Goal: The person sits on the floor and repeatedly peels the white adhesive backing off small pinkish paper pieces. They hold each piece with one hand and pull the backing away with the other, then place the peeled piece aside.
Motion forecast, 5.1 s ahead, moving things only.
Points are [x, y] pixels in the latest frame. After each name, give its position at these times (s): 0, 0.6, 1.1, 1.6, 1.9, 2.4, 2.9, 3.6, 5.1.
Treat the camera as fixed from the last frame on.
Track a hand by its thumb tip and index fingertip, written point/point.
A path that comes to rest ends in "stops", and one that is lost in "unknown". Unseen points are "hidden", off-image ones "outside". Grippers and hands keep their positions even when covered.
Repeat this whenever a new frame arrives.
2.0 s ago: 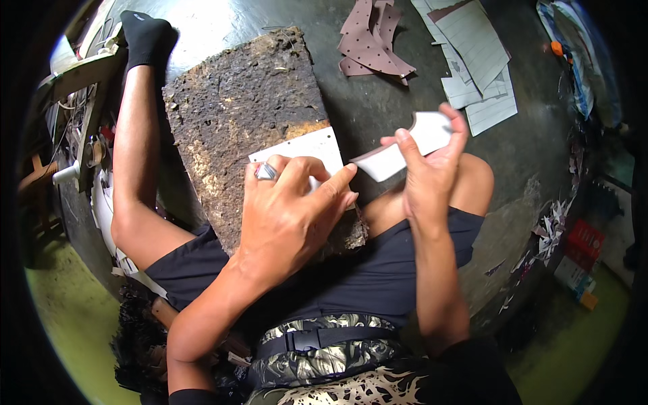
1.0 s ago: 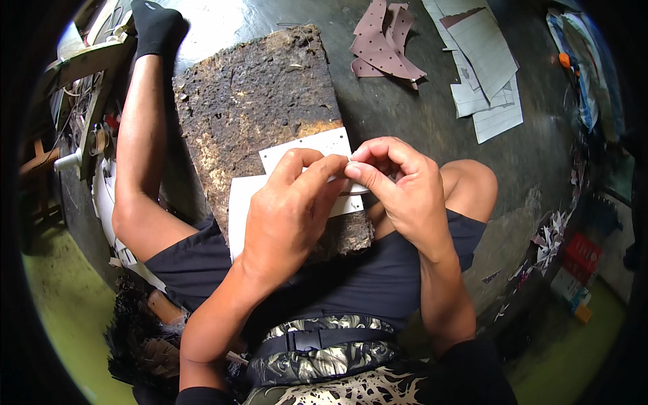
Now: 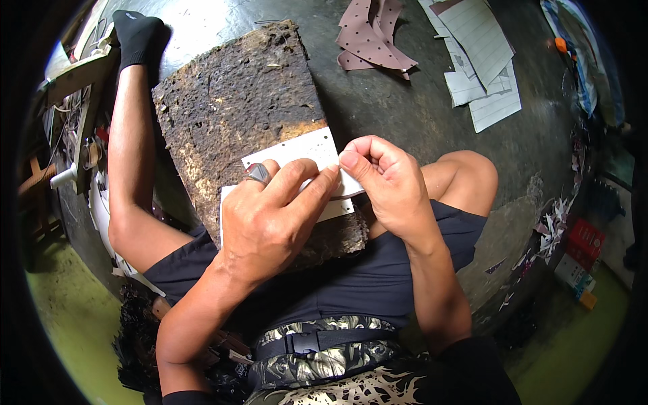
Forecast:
pink dotted piece with white backing: [345, 184] [345, 184] [347, 181] [342, 185] [313, 227] [330, 220] [339, 216] [352, 205] [376, 183]
left hand: [320, 193]/[331, 168] [323, 191]/[327, 174] [325, 193]/[329, 176] [320, 194]/[325, 176] [319, 194]/[324, 176] [321, 194]/[326, 176] [323, 195]/[327, 178] [327, 190]/[327, 176] [338, 178]/[342, 150]
right hand: [341, 151]/[338, 159] [344, 149]/[338, 165] [349, 143]/[345, 158] [352, 140]/[348, 156] [352, 141]/[349, 153] [354, 137]/[353, 148] [355, 134]/[358, 146] [387, 121]/[381, 132] [380, 146]/[417, 121]

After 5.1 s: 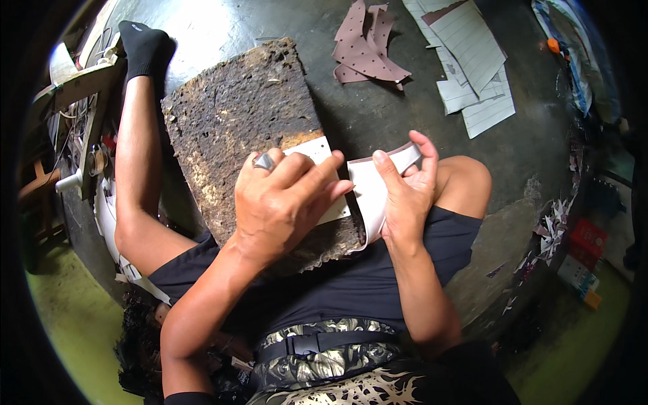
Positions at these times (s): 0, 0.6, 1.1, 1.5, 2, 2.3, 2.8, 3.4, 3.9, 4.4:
pink dotted piece with white backing: [372, 188] [402, 172] [374, 47] stops
pink dotted piece with white backing: hidden hidden hidden [109, 210] [91, 214] [213, 226] [337, 212] [342, 216] [347, 216] [348, 216]
left hand: [336, 184]/[338, 158] [342, 187]/[340, 174] [149, 253]/[144, 239] [122, 221]/[110, 220] [91, 229]/[84, 215] [190, 241]/[190, 230] [320, 197]/[310, 160] [326, 196]/[325, 183] [328, 200]/[328, 183] unknown
right hand: [375, 153]/[410, 129] [415, 159]/[472, 119] [387, 85]/[353, 65] [416, 91]/[394, 73] [421, 142]/[411, 122] [299, 295]/[293, 199] [342, 179]/[341, 164] [336, 181]/[337, 170] [338, 164]/[340, 172] [341, 163]/[344, 169]

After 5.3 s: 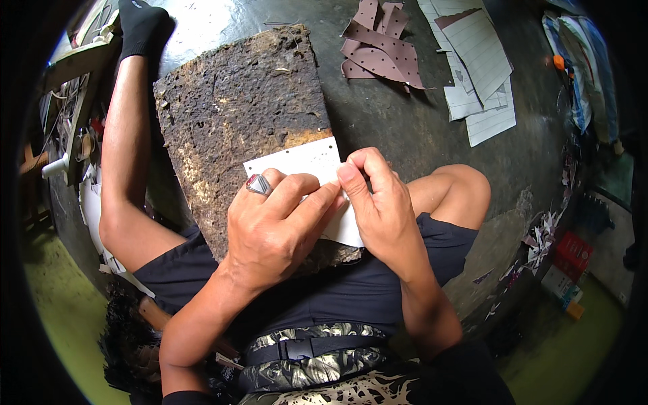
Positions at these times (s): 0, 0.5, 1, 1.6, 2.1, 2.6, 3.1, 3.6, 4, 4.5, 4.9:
pink dotted piece with white backing: [344, 223] [347, 215] [350, 208] [351, 199] [353, 191] [356, 187] [371, 202] [383, 140] [251, 154] [198, 177] [314, 231]
left hand: [332, 203]/[332, 186] [329, 209]/[332, 191] [327, 212]/[332, 194] [326, 215]/[333, 196] [328, 215]/[334, 198] [321, 215]/[333, 196] [329, 209]/[340, 193] [323, 222]/[342, 194] [331, 271]/[332, 188] [310, 193]/[318, 163] [297, 244]/[282, 204]
right hand: [340, 167]/[348, 172] [346, 160]/[347, 168] [349, 150]/[353, 158] [350, 142]/[357, 148] [356, 136]/[364, 141] [362, 133]/[370, 139] [393, 167]/[387, 194] [375, 173]/[393, 155] [328, 257]/[307, 222] [345, 185]/[346, 174] [345, 211]/[346, 196]

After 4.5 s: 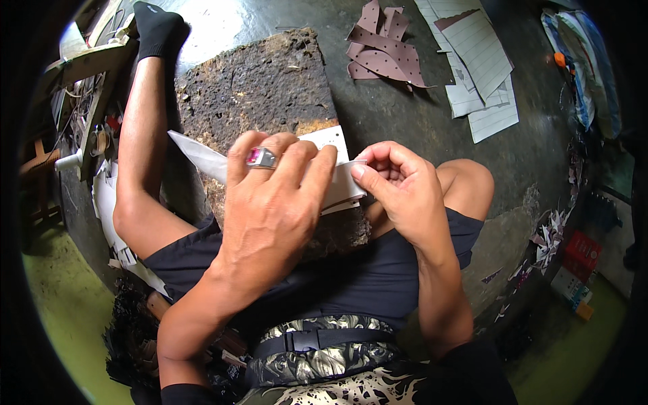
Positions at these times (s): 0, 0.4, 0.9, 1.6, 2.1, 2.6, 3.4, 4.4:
pink dotted piece with white backing: [215, 164] [323, 213] [233, 200] [232, 196] [228, 196] [226, 189] [344, 192] [342, 201]
left hand: [319, 178]/[326, 149] [307, 225]/[292, 187] [335, 189]/[342, 166] [330, 195]/[346, 164] [335, 192]/[343, 167] [331, 194]/[336, 172] [329, 197]/[335, 178] [330, 196]/[338, 178]
right hand: [352, 173]/[353, 164] [352, 195]/[352, 181] [350, 172]/[348, 159] [350, 157]/[345, 161] [347, 153]/[349, 166] [350, 150]/[348, 163] [355, 139]/[353, 154] [347, 131]/[354, 136]

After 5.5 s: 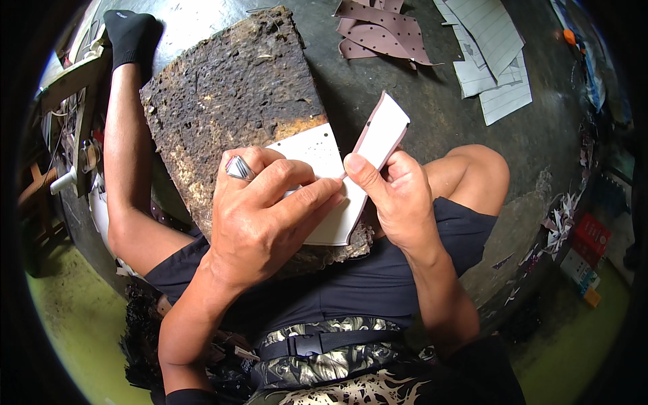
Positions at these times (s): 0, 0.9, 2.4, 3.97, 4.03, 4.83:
pink dotted piece with white backing: [354, 192] [366, 178] [366, 177] [357, 188] [356, 188] [379, 149]
left hand: [327, 201]/[333, 184] [328, 201]/[332, 183] [325, 205]/[329, 185] [329, 195]/[330, 176] [330, 194]/[330, 175] [337, 195]/[340, 170]
right hand: [348, 156]/[343, 166] [338, 171]/[340, 169] [352, 152]/[349, 162] [348, 162]/[346, 166] [349, 161]/[347, 167] [377, 140]/[384, 144]

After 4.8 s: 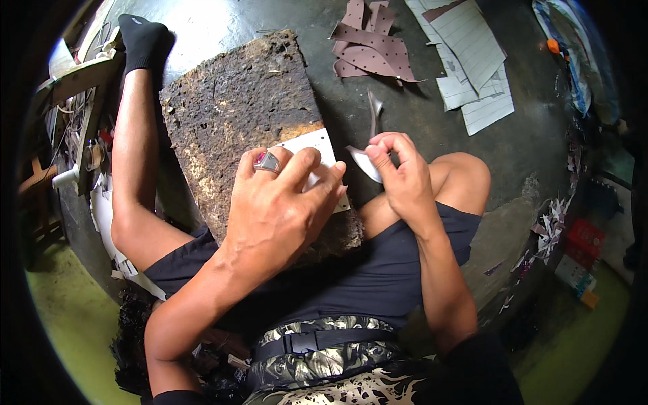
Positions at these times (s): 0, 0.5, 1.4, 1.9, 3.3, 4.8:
pink dotted piece with white backing: [369, 157] [393, 167] [397, 23] [357, 44] stops
curved piece with white backing: hidden hidden hidden [110, 220] [287, 189] [342, 200]
left hand: [331, 193]/[335, 171] [367, 178]/[375, 175] [216, 267]/[220, 239] [113, 236]/[108, 230] [344, 308]/[349, 284] [318, 194]/[331, 170]
right hand: [366, 147]/[373, 152] [428, 264]/[422, 230] [409, 17]/[415, 5] [410, 109]/[412, 92] [343, 197]/[344, 182] [338, 157]/[334, 163]

